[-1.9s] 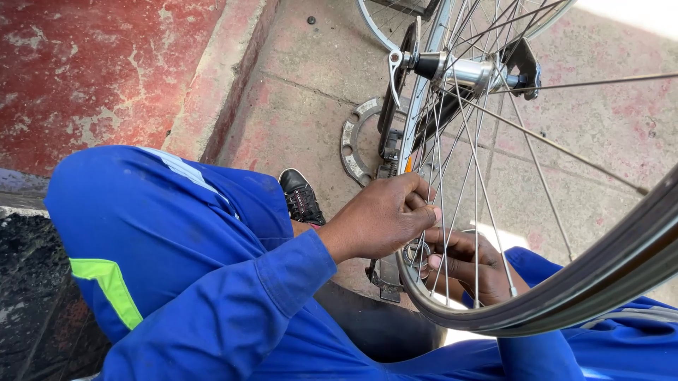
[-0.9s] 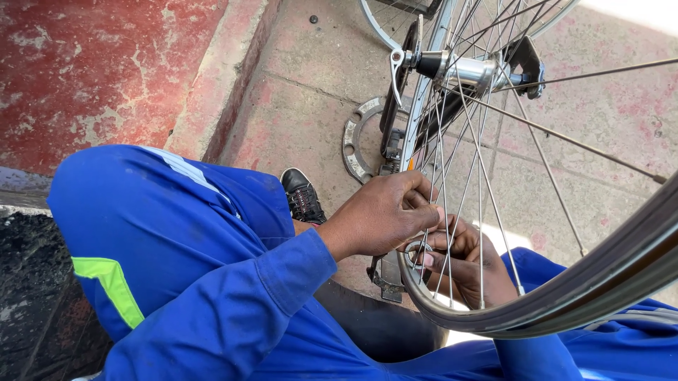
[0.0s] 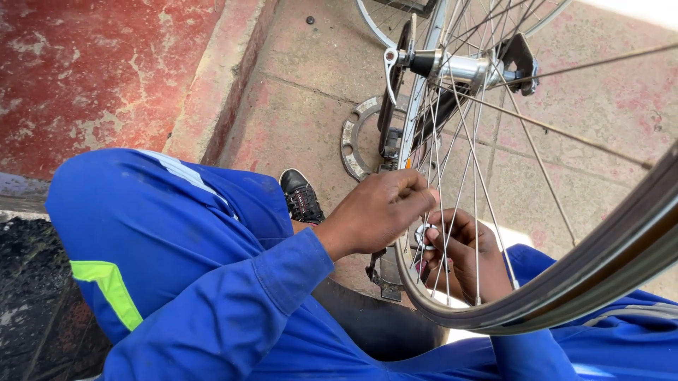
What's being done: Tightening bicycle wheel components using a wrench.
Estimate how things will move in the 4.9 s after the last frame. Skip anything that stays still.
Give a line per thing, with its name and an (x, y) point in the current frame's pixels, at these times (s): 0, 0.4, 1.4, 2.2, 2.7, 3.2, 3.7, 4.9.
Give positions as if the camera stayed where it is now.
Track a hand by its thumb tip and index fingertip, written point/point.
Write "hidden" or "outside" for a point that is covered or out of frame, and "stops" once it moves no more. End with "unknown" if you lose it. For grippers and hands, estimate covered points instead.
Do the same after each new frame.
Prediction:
small round metal spoke wrench: (425, 236) (415, 243) (409, 244) (408, 244) (409, 240) (412, 244) (409, 247) (416, 247)
left hand: (428, 194)/(428, 205) (417, 202)/(419, 200) (408, 196)/(412, 190) (409, 196)/(413, 189) (410, 197)/(415, 190) (411, 198)/(414, 191) (415, 203)/(414, 197) (419, 203)/(423, 196)
right hand: (428, 230)/(429, 223) (422, 238)/(419, 227) (421, 244)/(412, 231) (415, 245)/(412, 234) (411, 247)/(399, 238) (400, 254)/(407, 244) (417, 251)/(408, 237) (427, 241)/(425, 231)

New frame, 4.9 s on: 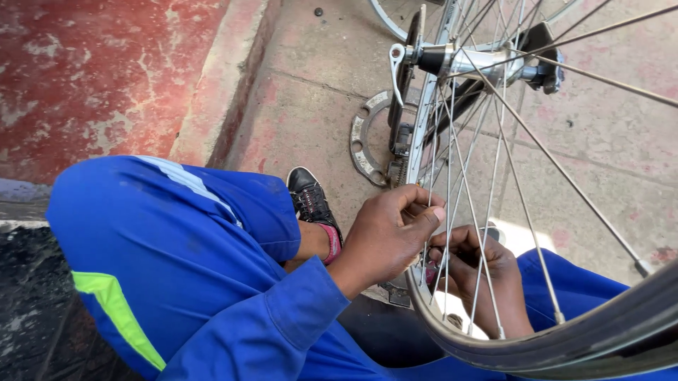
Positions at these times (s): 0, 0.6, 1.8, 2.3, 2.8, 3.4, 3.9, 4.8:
small round metal spoke wrench: (430, 260) (437, 258) (435, 266) (437, 273) (445, 259) (441, 267) (438, 275) (439, 276)
left hand: (434, 218)/(437, 209) (424, 199)/(420, 196) (422, 203)/(432, 216) (422, 210)/(429, 227) (401, 175)/(409, 204) (420, 190)/(418, 230) (428, 215)/(421, 223) (433, 220)/(429, 224)
right hand: (443, 255)/(440, 243) (442, 256)/(444, 245) (428, 259)/(428, 253) (426, 263)/(427, 257) (451, 257)/(436, 249) (449, 264)/(434, 255) (441, 274)/(429, 279) (443, 273)/(429, 283)

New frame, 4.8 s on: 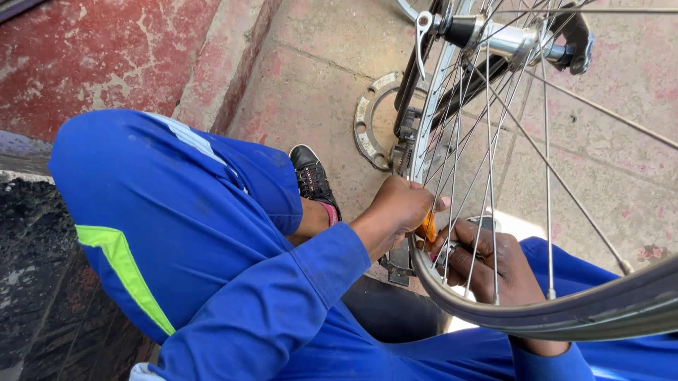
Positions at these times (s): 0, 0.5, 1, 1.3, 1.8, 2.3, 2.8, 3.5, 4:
small round metal spoke wrench: (445, 253) (445, 254) (443, 241) (444, 246) (441, 245) (432, 243) (431, 242) (430, 243) (442, 233)
left hand: (441, 201)/(435, 205) (447, 161)/(448, 155) (434, 214)/(436, 209) (427, 202)/(432, 207) (433, 203)/(436, 204) (432, 204)/(437, 204) (434, 205)/(437, 204) (439, 204)/(440, 203) (425, 157)/(416, 169)
right hand: (449, 250)/(434, 260) (451, 249)/(433, 250) (445, 248)/(433, 240) (443, 244)/(434, 232) (439, 244)/(443, 227) (435, 243)/(431, 221) (442, 242)/(425, 232) (437, 247)/(436, 230) (449, 236)/(442, 213)

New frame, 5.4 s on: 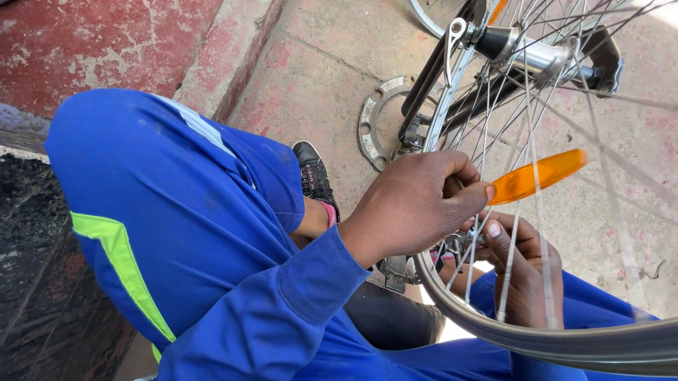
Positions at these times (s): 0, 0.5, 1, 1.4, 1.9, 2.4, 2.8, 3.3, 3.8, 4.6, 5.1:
spoked bicycle wheel: (538, 55) (540, 55) (543, 56) (554, 57) (555, 60) (545, 59) (540, 57) (540, 59) (560, 58) (547, 59) (543, 58)
small round metal spoke wrench: (479, 231) (499, 228) (493, 232) (489, 233) (484, 238) (490, 238) (484, 243) (483, 238) (480, 241) (476, 244) (472, 244)
left hand: (485, 194)/(473, 199) (448, 185)/(444, 177) (456, 185)/(449, 186) (505, 195)/(487, 199) (495, 199)/(480, 202) (460, 189)/(455, 189) (452, 182)/(453, 180) (457, 187)/(451, 185) (508, 197)/(487, 201) (462, 196)/(457, 186) (454, 174)/(451, 171)
right hand: (493, 226)/(478, 218) (514, 230)/(509, 207) (501, 231)/(498, 211) (498, 235)/(492, 219) (496, 236)/(491, 218) (496, 232)/(494, 214) (494, 229)/(492, 216) (492, 239)/(485, 218) (489, 239)/(483, 222) (486, 240)/(477, 223) (484, 239)/(476, 221)

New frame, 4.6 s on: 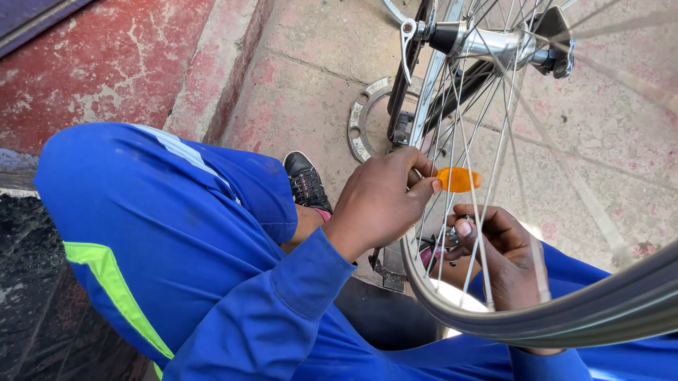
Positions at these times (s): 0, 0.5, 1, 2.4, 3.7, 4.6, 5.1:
small round metal spoke wrench: (456, 232) (451, 233) (452, 234) (454, 230) (426, 233) (426, 236) (426, 239)
left hand: (431, 187)/(427, 178) (421, 167)/(422, 163) (431, 174)/(435, 163) (427, 187)/(424, 185) (431, 186)/(431, 187) (430, 185)/(427, 192) (434, 184)/(436, 194)
right hand: (463, 227)/(455, 211) (461, 226)/(454, 209) (459, 227)/(454, 211) (463, 223)/(461, 210) (427, 243)/(430, 222) (419, 248)/(425, 232) (427, 235)/(425, 227)

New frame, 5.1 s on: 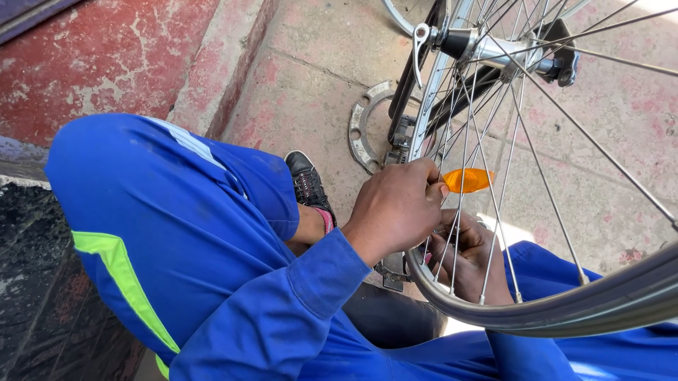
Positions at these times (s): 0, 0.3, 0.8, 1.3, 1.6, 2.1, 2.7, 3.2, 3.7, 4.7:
small round metal spoke wrench: (427, 242) (428, 241) (428, 239) (434, 231) (440, 232) (438, 238) (438, 231) (430, 236) (425, 245) (427, 250)
left hand: (437, 189)/(439, 199) (435, 188)/(437, 200) (433, 193)/(435, 198) (417, 193)/(418, 176) (428, 198)/(432, 196) (436, 201)/(443, 203) (419, 192)/(421, 187) (435, 197)/(431, 188) (437, 198)/(440, 187) (439, 203)/(444, 194)
right hand: (428, 238)/(426, 231) (423, 233)/(426, 225) (429, 234)/(426, 227) (442, 232)/(440, 218) (449, 233)/(448, 218) (443, 232)/(444, 221) (444, 232)/(442, 219) (440, 238)/(435, 221) (443, 242)/(429, 225) (439, 238)/(426, 235)

